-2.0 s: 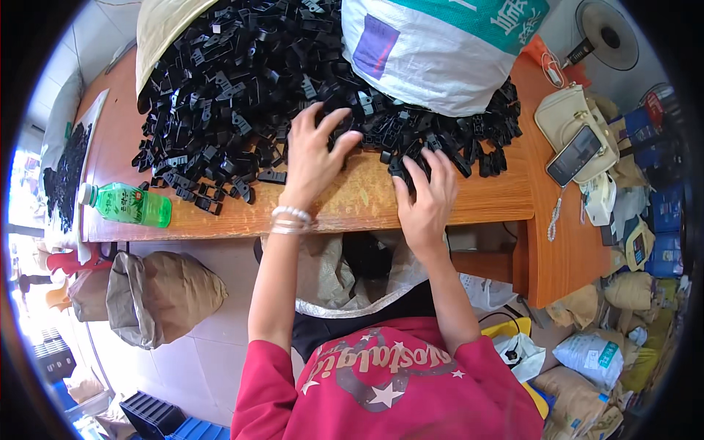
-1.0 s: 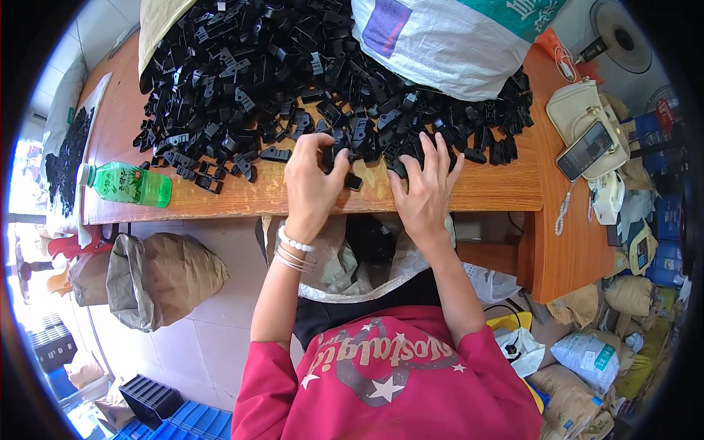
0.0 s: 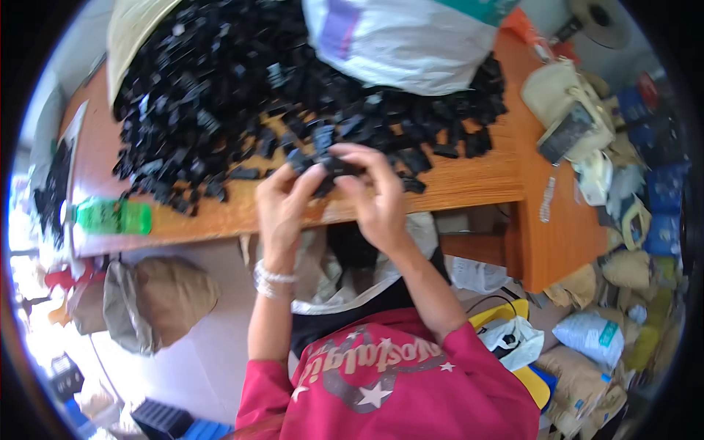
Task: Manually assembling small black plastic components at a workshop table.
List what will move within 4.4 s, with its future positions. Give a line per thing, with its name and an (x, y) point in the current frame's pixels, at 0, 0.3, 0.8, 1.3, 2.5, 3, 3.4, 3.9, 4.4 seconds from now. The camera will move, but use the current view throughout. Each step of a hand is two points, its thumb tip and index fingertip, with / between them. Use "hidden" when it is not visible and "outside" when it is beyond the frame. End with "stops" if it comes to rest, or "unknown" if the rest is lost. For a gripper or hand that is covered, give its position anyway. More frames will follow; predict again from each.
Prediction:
black plastic buckle frame: (300, 164) (303, 162) (290, 186) (306, 210) (338, 234) hidden hidden hidden hidden
black plastic buckle lever: hidden hidden (345, 96) (351, 180) (354, 232) hidden hidden hidden hidden
black plastic buckle frame: hidden hidden hidden (303, 188) (303, 188) (303, 197) (312, 215) (355, 233) (348, 239)
black plastic buckle lever: hidden hidden hidden hidden (406, 182) (411, 183) (397, 183) (371, 229) (364, 236)
left hand: (312, 166)/(307, 181) (297, 167)/(313, 173) (294, 193)/(287, 172) (328, 221)/(312, 197) (341, 240)/(337, 220) (312, 209)/(306, 204) (329, 222)/(304, 196) (358, 246)/(350, 222) (361, 248)/(359, 224)
right hand: (337, 182)/(341, 163) (333, 163)/(339, 149) (337, 107)/(352, 93) (346, 191)/(363, 178) (357, 236)/(353, 220) (414, 192)/(419, 173) (411, 197)/(405, 178) (384, 232)/(386, 217) (375, 243)/(372, 226)

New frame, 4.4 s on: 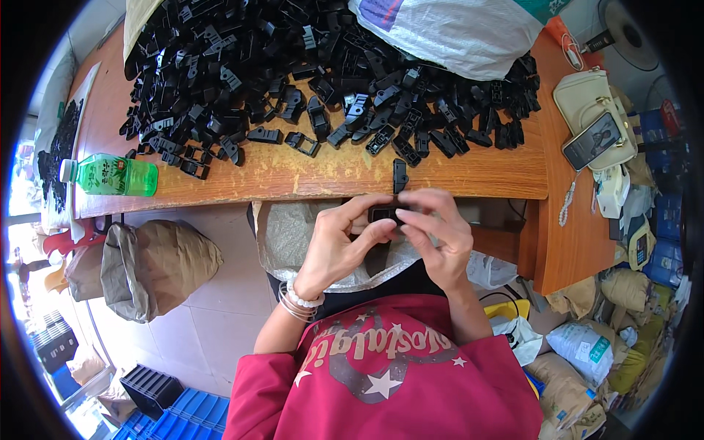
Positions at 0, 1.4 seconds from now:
black plastic buckle lever: (399, 175) (384, 165)
left hand: (388, 226)/(389, 200) (365, 189)/(356, 164)
right hand: (404, 223)/(405, 204) (379, 176)/(386, 160)

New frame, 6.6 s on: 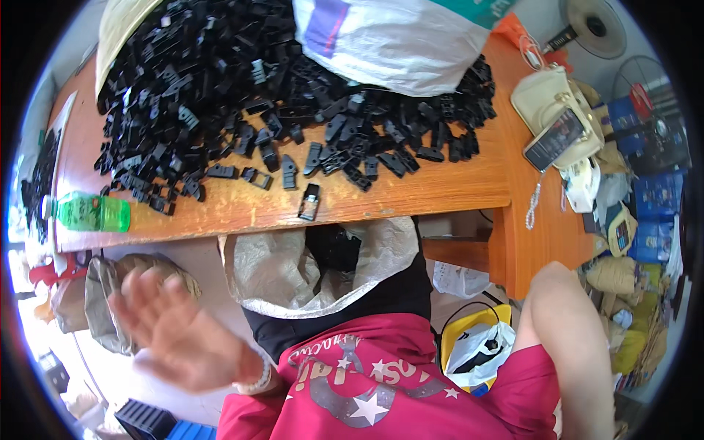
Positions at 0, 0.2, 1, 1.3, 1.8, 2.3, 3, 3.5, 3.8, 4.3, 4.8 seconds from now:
black plastic buckle frame: (309, 202) (309, 202) (302, 225) (303, 231) (305, 241) hidden hidden hidden hidden hidden hidden
black plastic buckle lever: hidden hidden (324, 222) (324, 231) (317, 236) hidden hidden hidden hidden hidden hidden
black plastic buckle frame: (288, 172) (288, 172) (288, 172) (288, 172) (288, 172) (266, 177) (285, 213) (299, 222) (308, 235) (309, 235) hidden
black plastic buckle lever: (371, 167) (371, 167) (371, 167) (371, 167) (371, 167) (342, 170) (347, 176) (352, 189) (348, 202) (321, 232) hidden
black plastic buckle frame: (256, 177) (256, 177) (256, 177) (256, 177) (256, 177) (256, 177) (256, 177) (256, 177) (256, 177) (256, 177) (239, 189)
left hand: (133, 365)/(114, 290) (251, 232)/(243, 223) (304, 240)/(295, 209) (309, 243)/(304, 220) (305, 248)/(303, 223) (274, 182)/(261, 187) (293, 213)/(276, 207) (302, 230)/(291, 212) (311, 243)/(304, 224) (318, 243)/(312, 221) (246, 201)/(244, 192)

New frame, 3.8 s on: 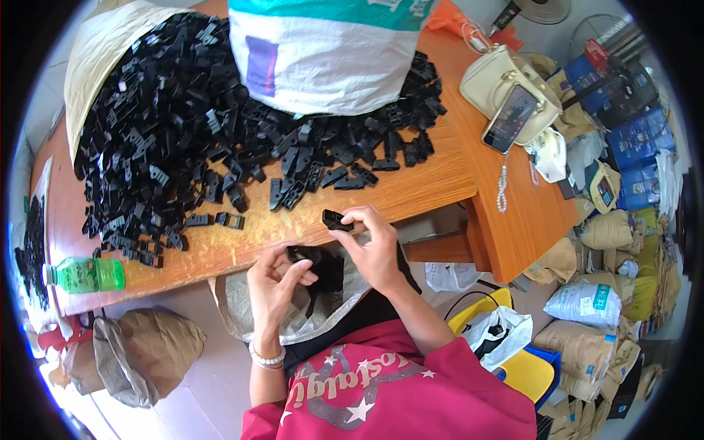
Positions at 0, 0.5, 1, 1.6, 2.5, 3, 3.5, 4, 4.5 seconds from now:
black plastic buckle lever: (337, 220) (313, 252) hidden hidden hidden hidden hidden hidden hidden
black plastic buckle frame: (229, 220) (229, 220) (230, 216) (231, 237) (301, 250) (298, 252) hidden hidden hidden
black plastic buckle lever: (349, 184) (349, 184) (349, 184) (345, 199) (315, 245) (312, 245) hidden hidden hidden
black plastic buckle frame: hidden (237, 193) (237, 193) (237, 193) (237, 193) (237, 193) (238, 195) (250, 217) (296, 244)
black plastic buckle lever: (333, 176) (333, 176) (333, 176) (333, 176) (333, 176) (333, 176) (333, 176) (338, 199) (313, 240)
left hand: (306, 262)/(297, 244) (313, 262)/(304, 241) (238, 227)/(235, 219) (232, 248)/(222, 242) (309, 258)/(304, 235) (299, 261)/(289, 239) (259, 203)/(242, 191) (269, 228)/(258, 213) (310, 258)/(303, 233)
right hand: (333, 234)/(346, 221) (326, 259)/(323, 245) (323, 261)/(320, 243) (354, 207)/(358, 194) (320, 255)/(318, 233) (312, 258)/(311, 222) (323, 230)/(320, 222) (345, 206)/(346, 191) (317, 246)/(317, 229)

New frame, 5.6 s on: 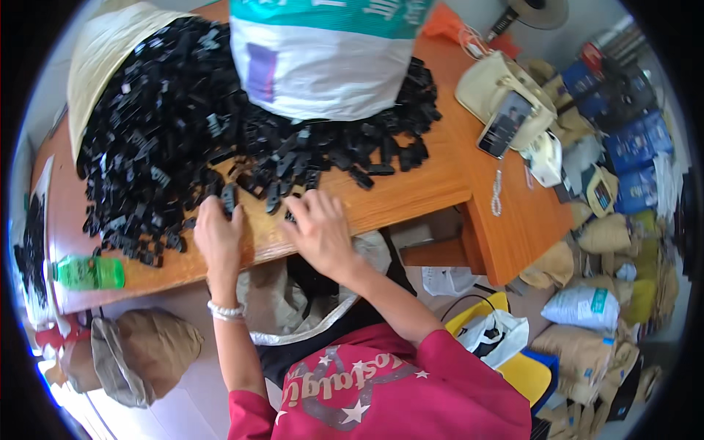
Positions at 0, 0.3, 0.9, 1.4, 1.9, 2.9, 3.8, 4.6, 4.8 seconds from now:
black plastic buckle frame: (229, 198) (244, 217) (285, 243) (284, 253) (277, 260) hidden hidden hidden hidden
black plastic buckle lever: (293, 209) (303, 206) (299, 241) (296, 250) (290, 256) hidden hidden hidden hidden
black plastic buckle frame: (189, 223) (189, 223) (189, 223) (189, 223) (189, 223) (214, 223) (261, 234) (286, 246) (292, 246)
black plastic buckle lever: hidden hidden hidden (273, 198) (273, 198) (275, 202) (313, 194) (299, 240) (304, 240)
left hand: (238, 206)/(221, 210) (264, 228)/(241, 238) (301, 257)/(291, 232) (300, 260)/(296, 244) (296, 266)/(288, 255) (225, 227)/(226, 216) (279, 243)/(264, 228) (302, 254)/(294, 225) (305, 256)/(298, 227)
right hand: (285, 224)/(290, 203) (306, 219)/(303, 205) (310, 250)/(301, 237) (309, 252)/(299, 240) (309, 262)/(296, 250) (294, 205)/(284, 190) (337, 199)/(322, 183) (315, 246)/(309, 228) (316, 245)/(311, 227)

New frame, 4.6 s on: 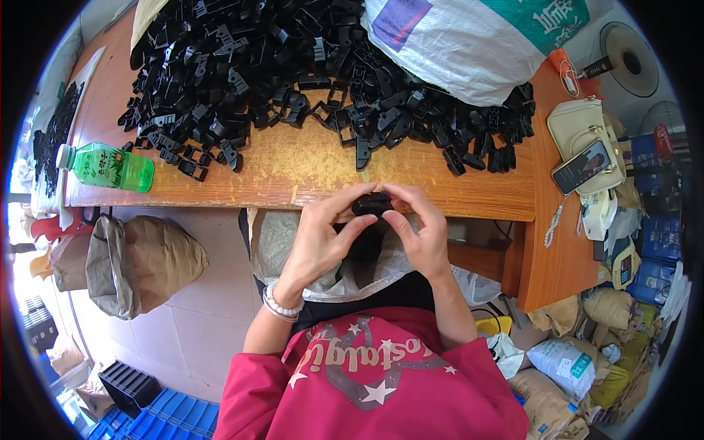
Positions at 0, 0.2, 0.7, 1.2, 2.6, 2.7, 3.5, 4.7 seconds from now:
black plastic buckle frame: (363, 153) (363, 153) (354, 151) (364, 189) hidden hidden hidden hidden
black plastic buckle lever: (453, 161) (453, 161) (456, 160) (414, 174) hidden hidden hidden hidden
black plastic buckle frame: hidden hidden hidden hidden (326, 128) (325, 129) (328, 178) (379, 204)
black plastic buckle lever: hidden hidden hidden hidden (465, 159) (464, 159) (430, 178) (396, 208)
left hand: (369, 217)/(372, 184) (373, 219)/(377, 187) (360, 165)/(346, 171) (357, 199)/(357, 178) (345, 133)/(330, 128) (340, 133)/(325, 128) (349, 176)/(328, 148) (386, 221)/(383, 188)
right hand: (385, 213)/(386, 192) (387, 212)/(388, 192) (454, 166)/(465, 160) (416, 185)/(420, 167) (457, 173)/(461, 163) (461, 170)/(466, 159) (427, 177)/(434, 163) (398, 219)/(402, 194)

